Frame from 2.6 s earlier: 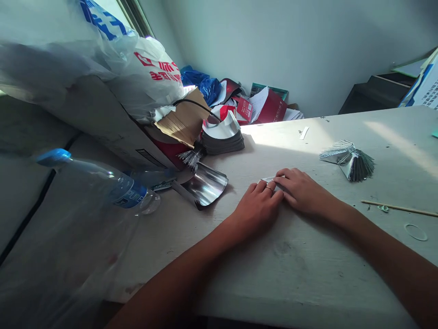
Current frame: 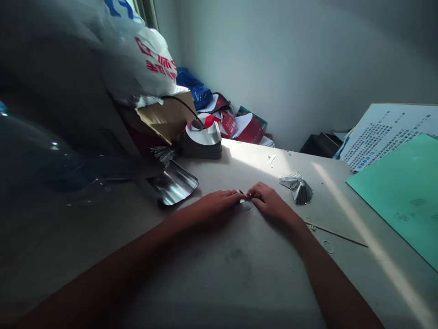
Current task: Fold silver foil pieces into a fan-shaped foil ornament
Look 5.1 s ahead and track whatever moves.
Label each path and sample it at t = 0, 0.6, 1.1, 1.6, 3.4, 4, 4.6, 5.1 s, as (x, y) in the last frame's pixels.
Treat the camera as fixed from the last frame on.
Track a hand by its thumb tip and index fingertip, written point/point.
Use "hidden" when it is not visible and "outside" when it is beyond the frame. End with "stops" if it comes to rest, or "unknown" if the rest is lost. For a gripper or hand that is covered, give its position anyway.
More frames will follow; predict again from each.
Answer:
small folded silver foil piece: (244, 196) (240, 198) (238, 198) (239, 197) (241, 191) stops
left hand: (230, 210)/(248, 201) (228, 201)/(234, 197) unknown
right hand: (253, 200)/(248, 198) (253, 198)/(248, 201) (253, 207)/(249, 207) (250, 202)/(247, 206) (247, 203)/(246, 200) (251, 197)/(245, 196) (250, 193)/(247, 196) (249, 192)/(248, 197)

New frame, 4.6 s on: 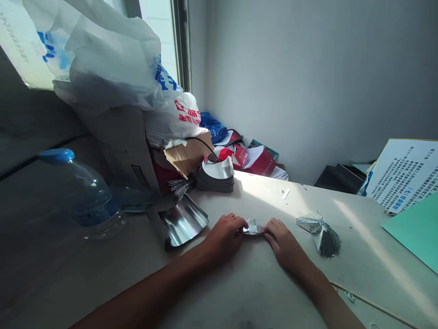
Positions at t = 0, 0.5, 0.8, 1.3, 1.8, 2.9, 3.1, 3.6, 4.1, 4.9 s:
left hand: (239, 232)/(247, 230) (239, 231)/(247, 229) (241, 233)/(241, 233) (240, 228)/(235, 233) (238, 228)/(234, 231) (245, 239)/(244, 232) (247, 238)/(245, 228) (250, 235)/(251, 238) (254, 233)/(251, 220) (255, 230)/(256, 238)
right hand: (266, 231)/(263, 235) (265, 230)/(264, 236) (264, 230)/(265, 236) (260, 233)/(265, 238) (258, 233)/(262, 237) (263, 236)/(259, 224) (264, 235)/(259, 227) (260, 238)/(262, 234) (263, 230)/(260, 228) (267, 228)/(264, 230)

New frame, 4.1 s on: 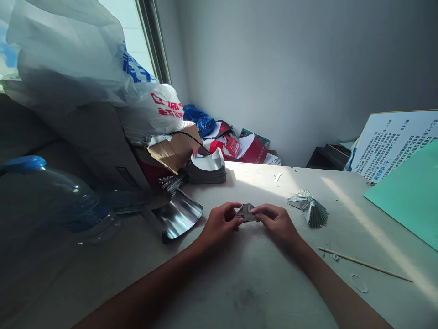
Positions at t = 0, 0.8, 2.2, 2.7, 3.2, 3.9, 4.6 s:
small folded silver foil piece: (247, 213) (251, 218) (258, 223) (264, 222) (272, 196) (268, 209) (263, 223)
fan-shaped bundle of folded silver foil: (310, 208) (310, 208) (310, 208) (310, 208) (310, 208) (320, 206) (255, 212)
left hand: (246, 219)/(243, 208) (246, 216)/(249, 223) (260, 235)/(250, 249) (262, 243)/(247, 258) (240, 192)/(239, 196) (300, 198)/(303, 199) (248, 226)/(249, 214)
right hand: (255, 215)/(253, 214) (258, 213)/(257, 215) (256, 207)/(256, 209) (266, 199)/(262, 201) (271, 194)/(267, 193) (299, 188)/(292, 187) (266, 219)/(262, 221)

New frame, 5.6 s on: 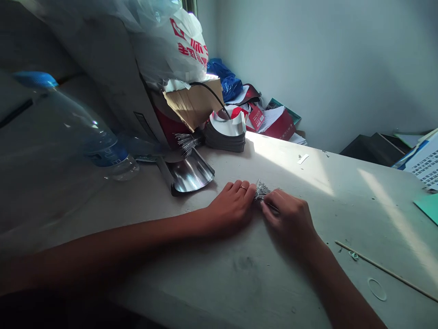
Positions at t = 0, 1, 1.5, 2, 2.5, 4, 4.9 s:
right hand: (266, 202)/(268, 210) (260, 201)/(271, 204) (255, 200)/(271, 202) (255, 199)/(268, 203) (259, 204)/(268, 210) (254, 201)/(258, 205) (257, 199)/(260, 202)

